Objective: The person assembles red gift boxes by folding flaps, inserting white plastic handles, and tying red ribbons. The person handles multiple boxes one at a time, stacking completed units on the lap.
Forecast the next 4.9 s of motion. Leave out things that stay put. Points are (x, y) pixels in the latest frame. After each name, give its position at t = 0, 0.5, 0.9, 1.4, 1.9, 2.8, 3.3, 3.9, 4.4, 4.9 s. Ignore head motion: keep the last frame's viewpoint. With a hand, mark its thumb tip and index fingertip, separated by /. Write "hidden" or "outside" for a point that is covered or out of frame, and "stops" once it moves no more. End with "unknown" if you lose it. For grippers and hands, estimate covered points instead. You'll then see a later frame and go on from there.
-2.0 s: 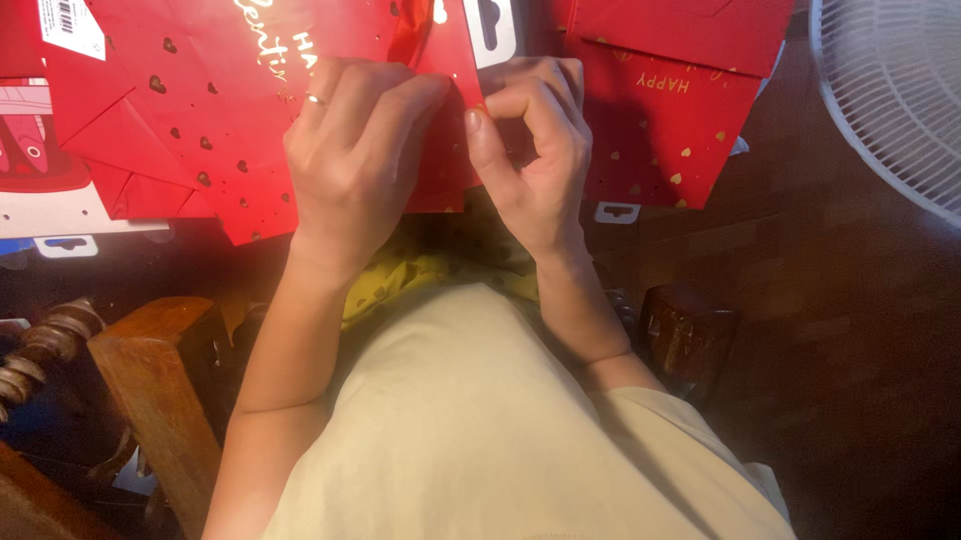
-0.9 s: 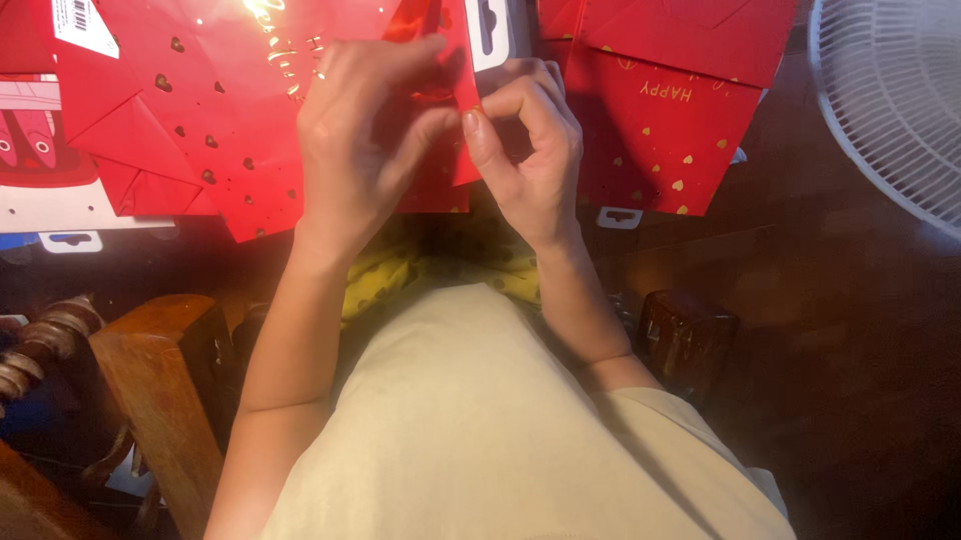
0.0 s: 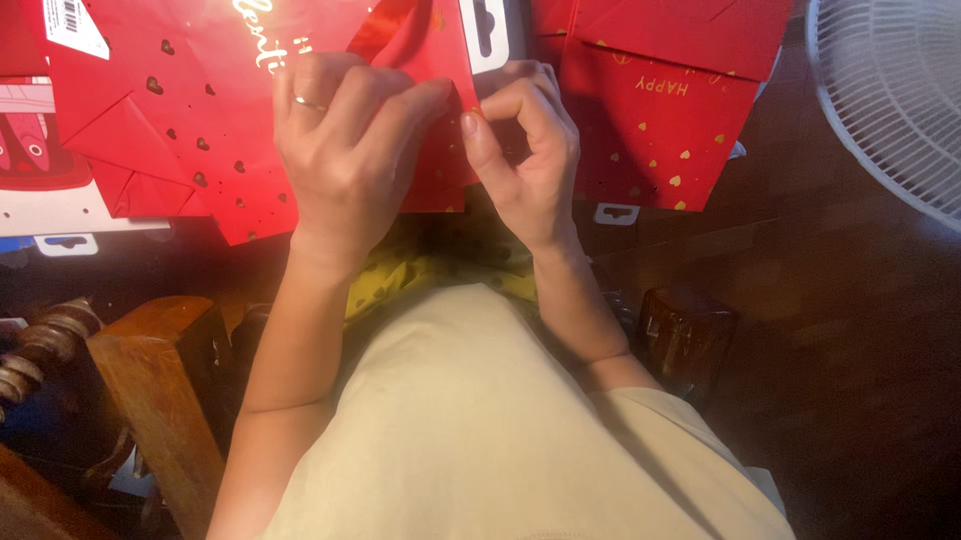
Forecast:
red Valentine gift bag: (263, 98) (260, 103) (267, 101) (258, 97) (253, 102) (242, 110) (266, 106) (266, 102) (255, 119) (264, 118)
red satin ribbon: (390, 33) (394, 24) (393, 28) (390, 33) (389, 37) (197, 51) (266, 65) (259, 55) (241, 82) (238, 59)
left hand: (420, 100)/(435, 79) (441, 110)/(436, 75) (437, 104)/(420, 84) (402, 94)/(395, 89) (418, 111)/(404, 82) (356, 70)/(349, 25) (419, 41)/(415, 35) (444, 53)/(427, 16) (391, 40)/(380, 34) (428, 48)/(420, 39)
right hand: (469, 119)/(490, 126) (467, 120)/(485, 123) (467, 121)/(482, 121) (444, 118)/(449, 99) (458, 121)/(468, 110) (476, 106)/(489, 96) (472, 67)/(488, 54) (470, 83)/(495, 78) (467, 89)/(487, 88) (465, 90)/(486, 87)

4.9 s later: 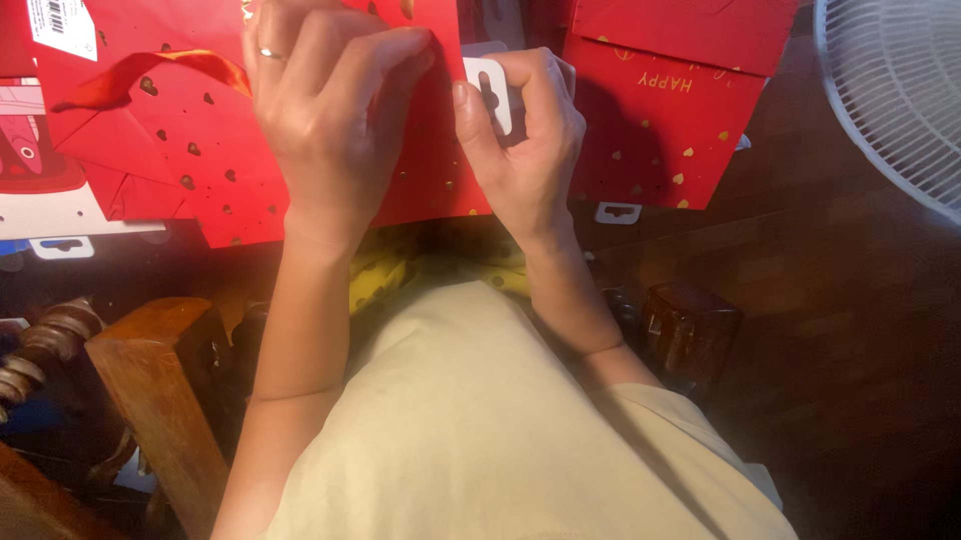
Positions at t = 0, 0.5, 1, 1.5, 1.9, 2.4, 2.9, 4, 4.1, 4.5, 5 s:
red Valentine gift bag: (248, 120) (239, 109) (240, 107) (246, 104) (250, 103) (253, 97) (531, 65) (513, 59) (467, 28) outside outside
red satin ribbon: (203, 63) (216, 158) (218, 156) (231, 154) (240, 152) (227, 168) (265, 73) (57, 176) stops
left hand: (419, 44)/(410, 35) (384, 36)/(378, 38) (404, 54)/(394, 36) (421, 53)/(411, 38) (432, 61)/(422, 37) (387, 57)/(379, 56) (280, 75)/(261, 89) (467, 153)/(435, 39) (327, 50)/(322, 18) outside outside
right hand: (460, 87)/(482, 84) (473, 79)/(464, 43) (451, 72)/(451, 34) (459, 71)/(469, 44) (462, 73)/(475, 38) (470, 94)/(476, 70) (693, 155)/(686, 128) (520, 140)/(527, 112) (453, 135)/(443, 102) (355, 44)/outside outside

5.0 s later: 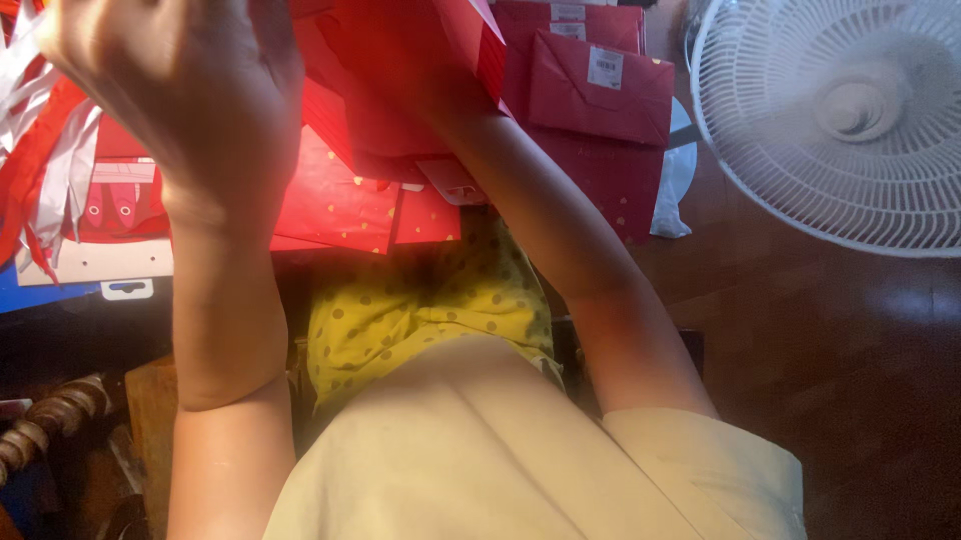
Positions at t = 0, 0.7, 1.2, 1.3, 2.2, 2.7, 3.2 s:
red Valentine gift bag: (398, 75) (380, 64) (337, 57) (337, 57) (404, 77) (388, 112) (393, 114)
gray cardboard insert: hidden hidden (469, 69) (368, 68) (172, 88) stops
left hand: (226, 9)/outside (240, 25)/outside (370, 155)/(323, 81) (277, 92)/(252, 64) outside/(279, 24) (318, 66)/(263, 1) (333, 104)/(304, 40)
right hand: (321, 74)/(313, 32) (470, 147)/(471, 110) (504, 117)/(500, 112) (479, 113)/(470, 103) outside (466, 47)/outside (483, 96)/(492, 51)

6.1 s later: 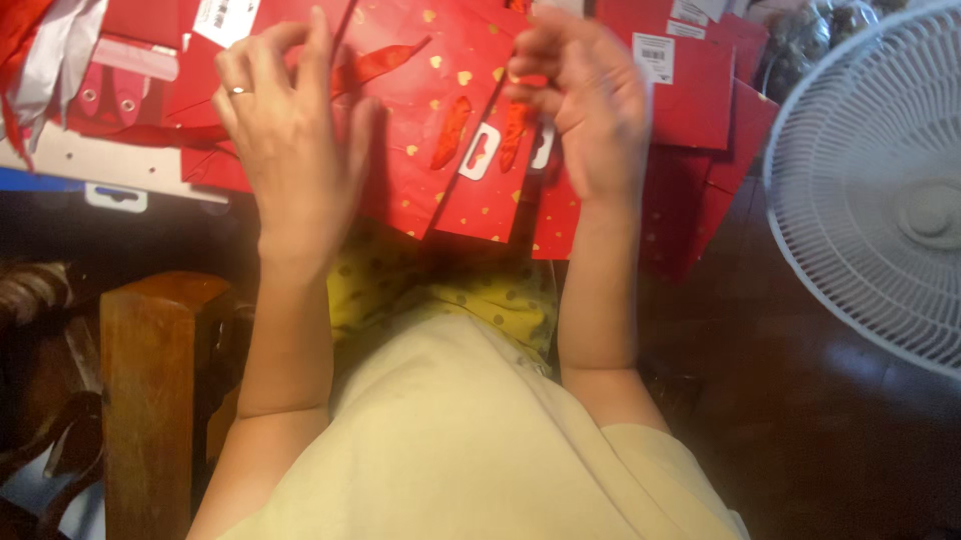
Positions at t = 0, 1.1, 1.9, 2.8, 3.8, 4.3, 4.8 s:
red Valentine gift bag: (368, 105) (368, 105) (347, 102) (394, 147) (399, 149) (392, 141) (379, 147)
red satin ribbon: (449, 132) (449, 132) (469, 111) (443, 133) (476, 135) (473, 162) (424, 160)
left hand: (363, 112)/(332, 36) (300, 65)/(263, 22) (461, 143)/(440, 142) (440, 104)/(435, 105) (464, 129)/(457, 127) (504, 161)/(489, 136) (462, 154)/(445, 152)
right hand: (575, 42)/(542, 19) (491, 102)/(472, 78) (498, 146)/(500, 131) (514, 148)/(510, 134) (516, 155)/(524, 126) (534, 161)/(546, 130) (484, 180)/(498, 153)

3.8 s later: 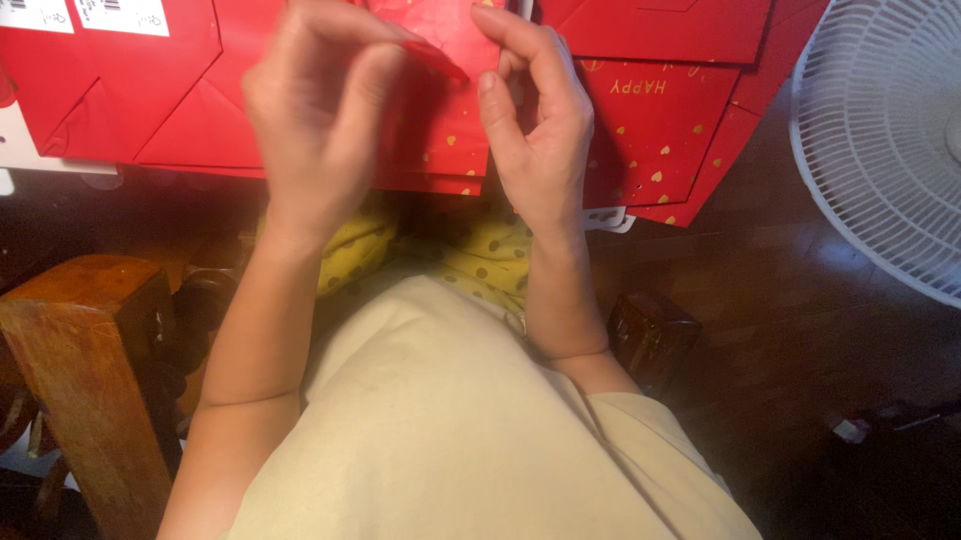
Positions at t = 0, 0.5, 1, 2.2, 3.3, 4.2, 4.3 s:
red Valentine gift bag: (323, 75) (301, 71) (292, 77) (296, 77) (275, 61) (266, 62) (266, 63)
red satin ribbon: (420, 54) (418, 98) (353, 96) (360, 109) hidden hidden hidden
left hand: (404, 43)/(393, 42) (464, 90)/(438, 57) (408, 81)/(384, 80) (419, 95)/(386, 92) outside unknown
right hand: (484, 75)/(491, 31) (508, 83)/(522, 35) (443, 113)/(458, 76) (462, 106)/(464, 94) (465, 76)/outside (453, 0)/outside (449, 0)/outside

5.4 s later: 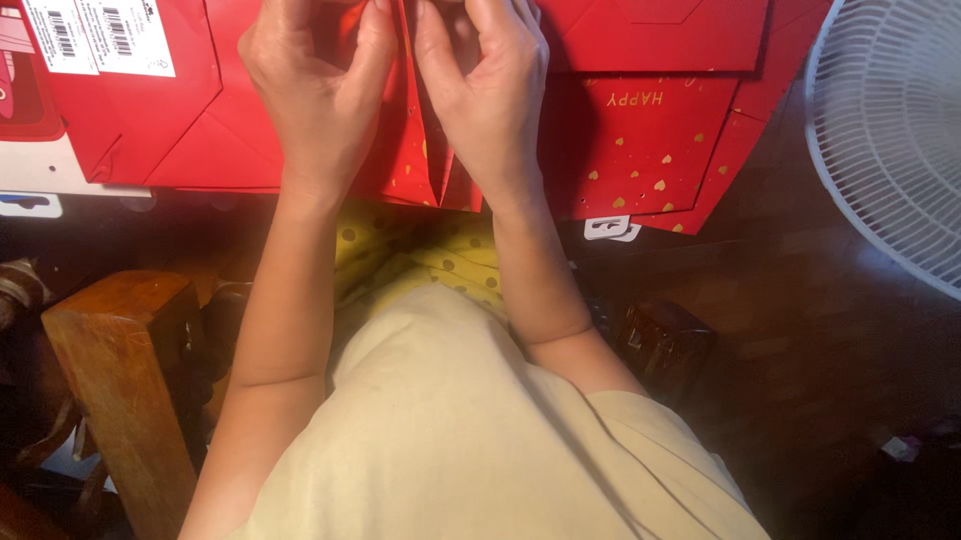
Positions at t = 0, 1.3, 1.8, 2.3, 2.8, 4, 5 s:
red Valentine gift bag: (263, 90) (266, 36) (266, 36) (266, 36) (287, 51) (316, 44) (289, 56)
red satin ribbon: (348, 23) outside hidden hidden hidden hidden hidden
left hand: outside (186, 23)/(129, 28) unknown
right hand: (423, 7)/outside outside unknown

